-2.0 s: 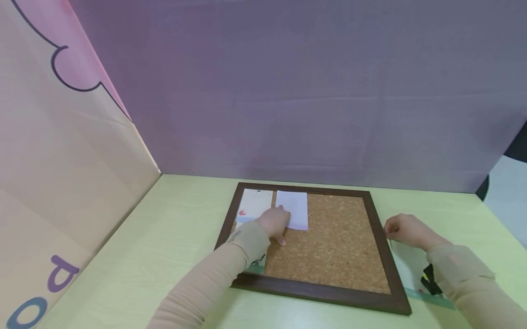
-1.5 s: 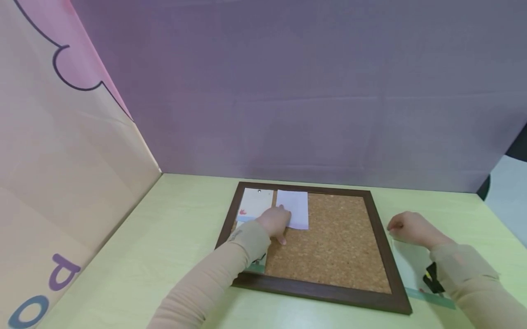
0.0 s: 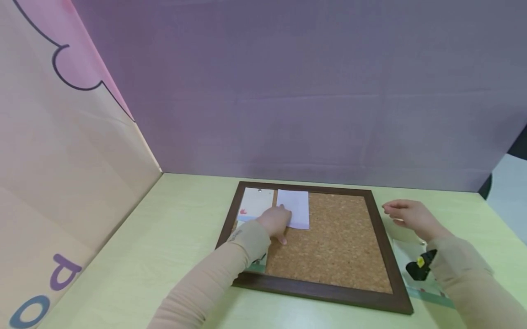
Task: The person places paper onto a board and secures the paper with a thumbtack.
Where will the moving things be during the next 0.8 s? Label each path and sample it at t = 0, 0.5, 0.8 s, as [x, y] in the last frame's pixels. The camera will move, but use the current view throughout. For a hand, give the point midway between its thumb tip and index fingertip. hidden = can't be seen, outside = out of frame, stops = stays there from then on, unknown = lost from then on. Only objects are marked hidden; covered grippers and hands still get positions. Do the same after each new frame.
small metal thumbtack: [383, 207] [377, 203] [372, 198]
right hand: [384, 208] [380, 204] [370, 199]

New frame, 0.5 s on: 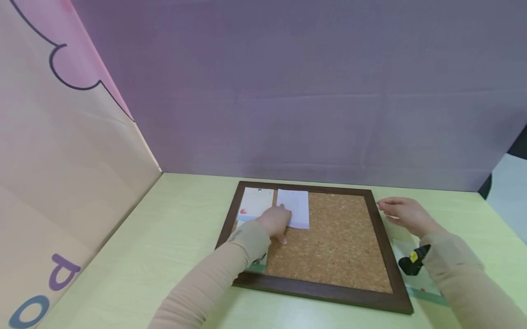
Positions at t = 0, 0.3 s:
right hand: [380, 204] [370, 199]

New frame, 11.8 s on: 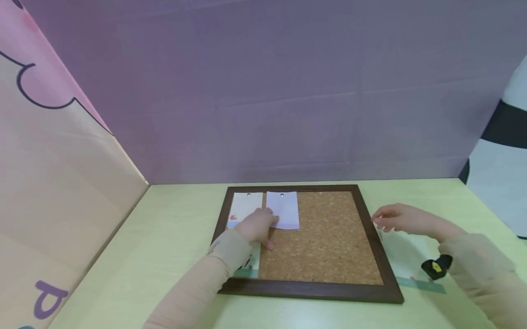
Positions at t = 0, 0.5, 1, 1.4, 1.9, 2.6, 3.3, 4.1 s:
right hand: [373, 221] [392, 227] [408, 232] [410, 237] [413, 242] [412, 246] [409, 244] [395, 247]

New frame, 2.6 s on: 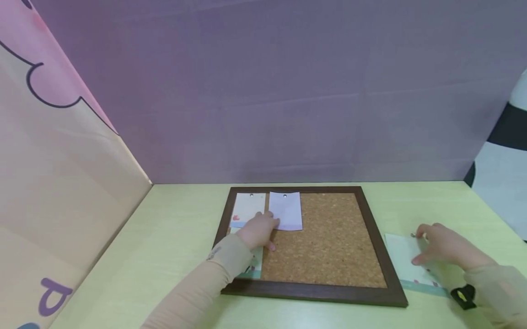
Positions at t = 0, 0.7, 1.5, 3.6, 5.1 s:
right hand: [416, 249] [413, 247] [398, 250] [418, 241] unknown

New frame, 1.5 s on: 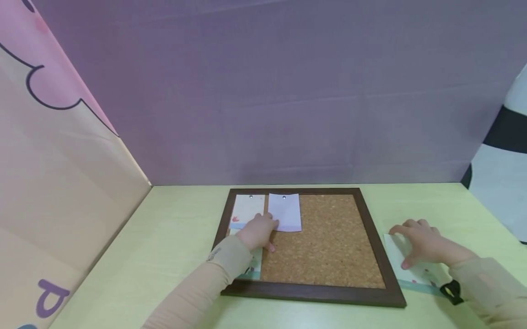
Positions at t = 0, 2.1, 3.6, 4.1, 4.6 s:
pale green illustrated note paper: [415, 263] [420, 264] hidden [411, 247] hidden
right hand: [397, 251] [416, 242] unknown

